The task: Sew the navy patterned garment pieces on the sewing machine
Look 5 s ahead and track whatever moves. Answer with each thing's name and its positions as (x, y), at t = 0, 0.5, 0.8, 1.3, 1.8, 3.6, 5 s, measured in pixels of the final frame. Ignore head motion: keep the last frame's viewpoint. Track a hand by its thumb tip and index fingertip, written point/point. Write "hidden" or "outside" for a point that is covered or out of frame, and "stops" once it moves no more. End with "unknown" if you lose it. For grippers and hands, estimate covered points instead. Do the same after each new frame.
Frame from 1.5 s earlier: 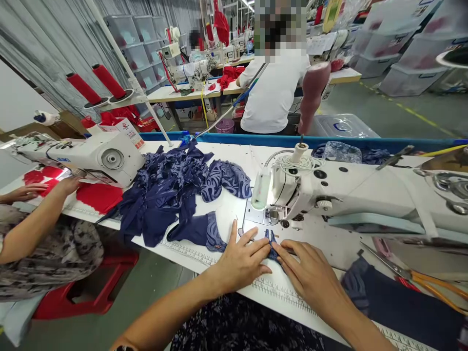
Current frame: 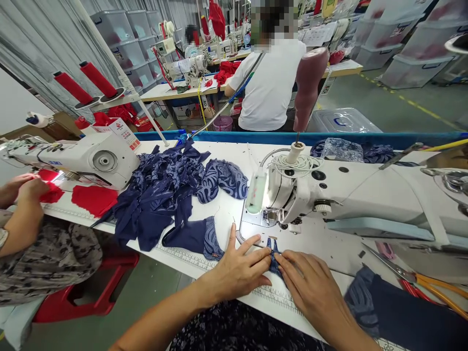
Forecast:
navy patterned bra band: (273, 256) (273, 258) (269, 257) (255, 267) (266, 287) (292, 282) (307, 250)
left hand: (273, 283)/(271, 260) (273, 281)/(272, 259) (261, 274)/(263, 258) (227, 246)/(226, 230) (250, 260)/(251, 247) (260, 233)/(264, 229) (260, 251)/(261, 233)
right hand: (286, 268)/(275, 256) (287, 268)/(272, 255) (289, 271)/(273, 258) (270, 266)/(260, 258) (253, 251)/(243, 234) unknown

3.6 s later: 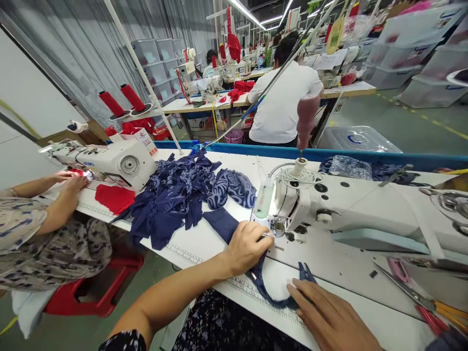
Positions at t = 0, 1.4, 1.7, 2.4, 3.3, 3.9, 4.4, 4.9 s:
navy patterned bra band: (296, 291) (308, 254) (312, 258) (308, 252) (286, 249) (290, 253) (297, 258) (297, 258)
navy patterned bra cups: (230, 187) (230, 187) (230, 187) (230, 187) (230, 187) (222, 182) (175, 227) (229, 225)
left hand: (266, 241)/(270, 237) (266, 258)/(268, 241) (262, 257)/(267, 242) (261, 257)/(267, 243) (264, 258)/(266, 243) (237, 184)/(237, 183) (105, 184)/(112, 174) unknown

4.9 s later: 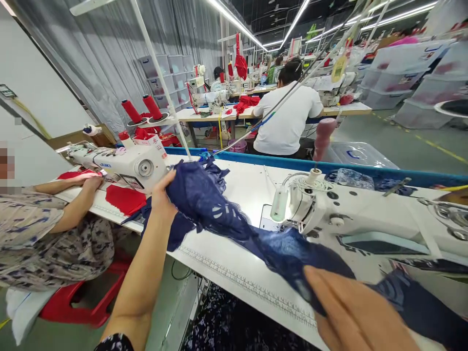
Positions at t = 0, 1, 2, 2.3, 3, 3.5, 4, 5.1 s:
navy patterned bra band: (333, 261) (333, 261) (317, 239) (301, 263) (300, 265) (300, 256) (299, 253) (305, 256)
navy patterned bra cups: (245, 229) (244, 295) (235, 269) (236, 265) (227, 259) (231, 257) (231, 256) (228, 253)
right hand: (315, 300)/(299, 277) (288, 295)/(289, 311) (291, 272)/(280, 266) (294, 263)/(283, 253) (294, 254)/(285, 242) (301, 252)/(299, 255) (303, 253)/(298, 248) (306, 252)/(298, 247)

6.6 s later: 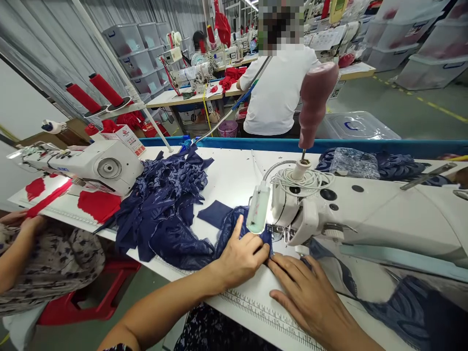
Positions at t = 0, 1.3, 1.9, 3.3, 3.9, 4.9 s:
navy patterned bra band: (311, 253) (284, 277) (281, 288) (273, 292) stops
navy patterned bra cups: (216, 252) (216, 241) (222, 247) (227, 242) (225, 242) (227, 239)
left hand: (262, 252)/(269, 247) (259, 245)/(267, 243) (263, 246)/(265, 247) (262, 252)/(266, 249) (262, 255)/(263, 254) (264, 258)/(268, 252)

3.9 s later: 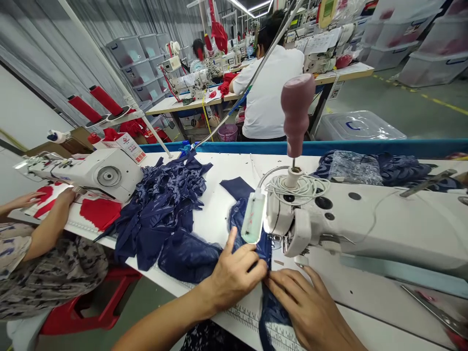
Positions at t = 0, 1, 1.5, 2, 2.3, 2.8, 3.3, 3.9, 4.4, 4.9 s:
navy patterned bra band: (272, 307) (274, 305) (271, 287) (266, 283) (265, 283) (264, 267) (265, 278) (263, 256) (264, 258) (261, 251)
navy patterned bra cups: (223, 252) (226, 248) (227, 242) (227, 246) (229, 246) (229, 238) (232, 237) (232, 235) (232, 235) (229, 222)
left hand: (262, 266)/(264, 265) (265, 269)/(269, 262) (262, 251)/(270, 249) (260, 255)/(263, 261) (264, 263)/(268, 262) (259, 246)/(264, 249) (259, 250)/(265, 256) (220, 238)/(228, 219) (251, 274)/(259, 262) (249, 240)/(246, 227)
right hand: (295, 302)/(266, 283) (295, 299)/(266, 282) (294, 293)/(269, 267) (290, 294)/(267, 274) (293, 296)/(269, 276) (295, 289)/(268, 266) (294, 291)/(270, 270) (282, 283)/(268, 263) (284, 282)/(269, 263) (272, 288)/(263, 265)

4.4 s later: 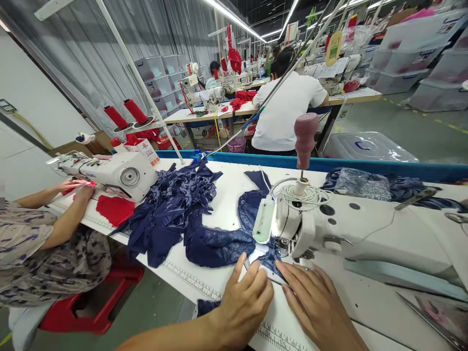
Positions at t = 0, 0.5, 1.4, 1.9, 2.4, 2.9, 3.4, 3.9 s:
navy patterned bra band: (269, 261) (267, 255) (206, 264) (207, 263) (207, 261) (209, 255) (250, 200) (251, 201)
navy patterned bra cups: (238, 237) (238, 223) (237, 224) (239, 223) (237, 220) (237, 217) (234, 216) (239, 232)
left hand: (256, 276)/(264, 265) (255, 243)/(253, 231) (269, 258)/(270, 263) (265, 264)/(276, 263) (265, 257)/(271, 262) (266, 257)/(270, 259) (258, 247)/(262, 247) (258, 245)/(254, 241)
right hand: (288, 285)/(274, 266) (277, 290)/(268, 268) (280, 293)/(273, 278) (278, 293)/(273, 274) (276, 288)/(272, 269) (278, 288)/(274, 265) (293, 266)/(276, 255) (291, 256)/(282, 257)

